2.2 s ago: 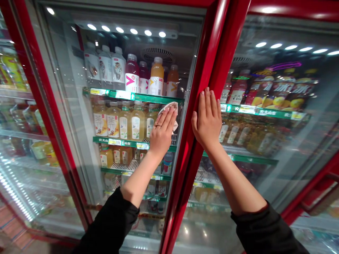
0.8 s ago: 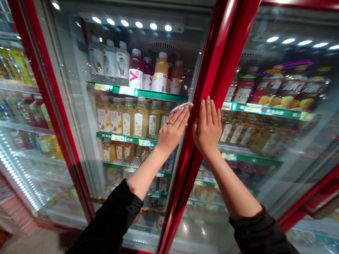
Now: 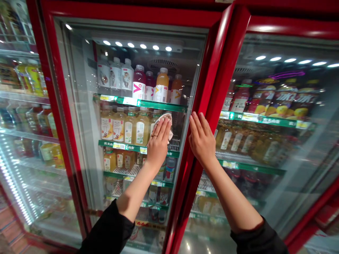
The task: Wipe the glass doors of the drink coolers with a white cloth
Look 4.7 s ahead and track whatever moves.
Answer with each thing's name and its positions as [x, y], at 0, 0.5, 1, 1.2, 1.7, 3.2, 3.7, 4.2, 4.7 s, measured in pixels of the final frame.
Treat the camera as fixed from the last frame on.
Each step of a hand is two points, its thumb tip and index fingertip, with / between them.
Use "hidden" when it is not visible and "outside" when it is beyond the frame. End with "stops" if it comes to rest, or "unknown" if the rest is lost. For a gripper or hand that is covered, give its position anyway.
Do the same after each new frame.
white cloth: [163, 126] [155, 120] [159, 118] [159, 132] [153, 120] [165, 109] [165, 118] [142, 117] [130, 125]
left hand: [163, 136]/[172, 120] [154, 133]/[161, 116] [157, 129]/[167, 113] [157, 141]/[164, 126] [154, 132]/[159, 115] [161, 121]/[175, 104] [160, 128]/[174, 113] [140, 129]/[148, 113] [129, 136]/[136, 118]
right hand: [193, 131]/[189, 115] [190, 135]/[185, 123] [187, 136]/[180, 123] [186, 137]/[178, 126] [184, 138]/[178, 130] [180, 140]/[175, 127] [178, 138]/[176, 134] [178, 137]/[176, 126] [173, 141]/[166, 126]

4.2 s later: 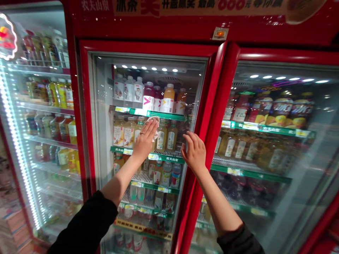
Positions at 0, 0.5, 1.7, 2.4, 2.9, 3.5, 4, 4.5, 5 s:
white cloth: [153, 127] [142, 134] [135, 127] [135, 118] [132, 115] [129, 120] [122, 122] [118, 123] [107, 121]
left hand: [150, 137]/[159, 124] [140, 143]/[148, 128] [134, 136]/[139, 124] [139, 128]/[137, 114] [134, 126]/[133, 111] [128, 131]/[130, 120] [123, 133]/[124, 123] [120, 134]/[119, 122] [108, 131]/[106, 120]
right hand: [184, 144]/[182, 135] [179, 148]/[173, 135] [166, 141]/[159, 125] [156, 136]/[155, 121] [157, 137]/[156, 121] [141, 132]/[135, 115] [138, 133]/[132, 119] [137, 134]/[126, 120] [118, 136]/[108, 119]

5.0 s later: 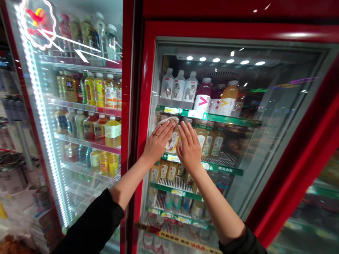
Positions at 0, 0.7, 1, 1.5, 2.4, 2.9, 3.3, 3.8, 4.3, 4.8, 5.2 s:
white cloth: [168, 125] [152, 120] [157, 130] [160, 132] [156, 133] [153, 134] [152, 133] [155, 134] [155, 135] [158, 145] [155, 133]
left hand: [163, 137]/[174, 126] [152, 132]/[159, 118] [151, 139]/[162, 127] [151, 142]/[165, 130] [151, 141]/[161, 134] [146, 143]/[148, 131] [143, 125]/[144, 110] [144, 125]/[142, 111] [143, 126]/[141, 113] stops
right hand: [180, 143]/[181, 125] [172, 142]/[176, 126] [171, 142]/[177, 126] [172, 143]/[177, 127] [162, 147]/[164, 131] [159, 137]/[154, 129] [154, 139]/[148, 131] [156, 144]/[155, 130] [160, 143]/[150, 133] [160, 150]/[153, 139] [154, 142]/[149, 130]

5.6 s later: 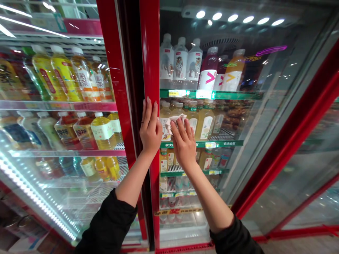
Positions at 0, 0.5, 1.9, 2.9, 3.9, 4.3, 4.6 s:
white cloth: [176, 126] [186, 117] [189, 126] [202, 117] [226, 112] [226, 129] [220, 118]
left hand: [155, 120]/[157, 101] [157, 120]/[157, 102] [168, 126]/[178, 113] [181, 126]/[194, 111] [192, 124]/[206, 104] [205, 130]/[215, 109] [208, 132]/[215, 109]
right hand: [174, 135]/[169, 121] [181, 128]/[178, 111] [189, 136]/[183, 124] [200, 129]/[196, 114] [220, 123]/[222, 106] [224, 138]/[219, 127] [220, 128]/[217, 114]

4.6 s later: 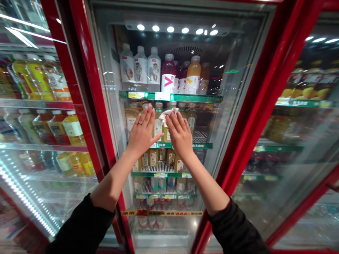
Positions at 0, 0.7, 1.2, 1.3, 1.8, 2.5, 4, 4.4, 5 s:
white cloth: [169, 118] [168, 119] [202, 107] [187, 113] [198, 111] [193, 116] [224, 108] [235, 117] [228, 128]
left hand: [162, 131]/[155, 108] [162, 131]/[155, 107] [176, 127]/[173, 103] [175, 127]/[174, 103] [176, 129]/[173, 104] [178, 129]/[173, 104] [200, 127]/[208, 97] [202, 136]/[211, 109] [205, 134]/[211, 110]
right hand: [172, 128]/[165, 114] [172, 128]/[162, 117] [200, 120]/[202, 103] [189, 124]/[185, 109] [200, 123]/[198, 106] [197, 128]/[190, 113] [217, 120]/[226, 101] [231, 127]/[235, 110] [227, 136]/[226, 121]

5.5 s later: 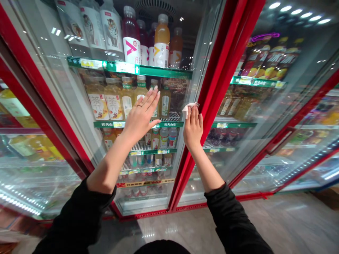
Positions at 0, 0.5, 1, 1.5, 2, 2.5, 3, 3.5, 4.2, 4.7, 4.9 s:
white cloth: [191, 111] [183, 115] [176, 109] [171, 106] [160, 99] [154, 95] [158, 95] [160, 99] [132, 90] [126, 89] [119, 93]
left hand: [159, 120]/[161, 91] [151, 130]/[153, 108] [152, 130]/[153, 108] [148, 128]/[147, 106] [139, 121]/[130, 95] [138, 121]/[129, 96] [137, 122]/[126, 99] [127, 124]/[112, 103] [117, 128]/[100, 107] [95, 121]/[76, 100] [77, 115]/[65, 95]
right hand: [190, 121]/[188, 106] [184, 123]/[182, 107] [178, 118]/[169, 106] [174, 115]/[164, 102] [163, 110]/[152, 93] [156, 107]/[146, 91] [159, 105]/[150, 87] [163, 109]/[152, 91] [137, 104]/[121, 84] [131, 102]/[115, 80] [119, 105]/[105, 85]

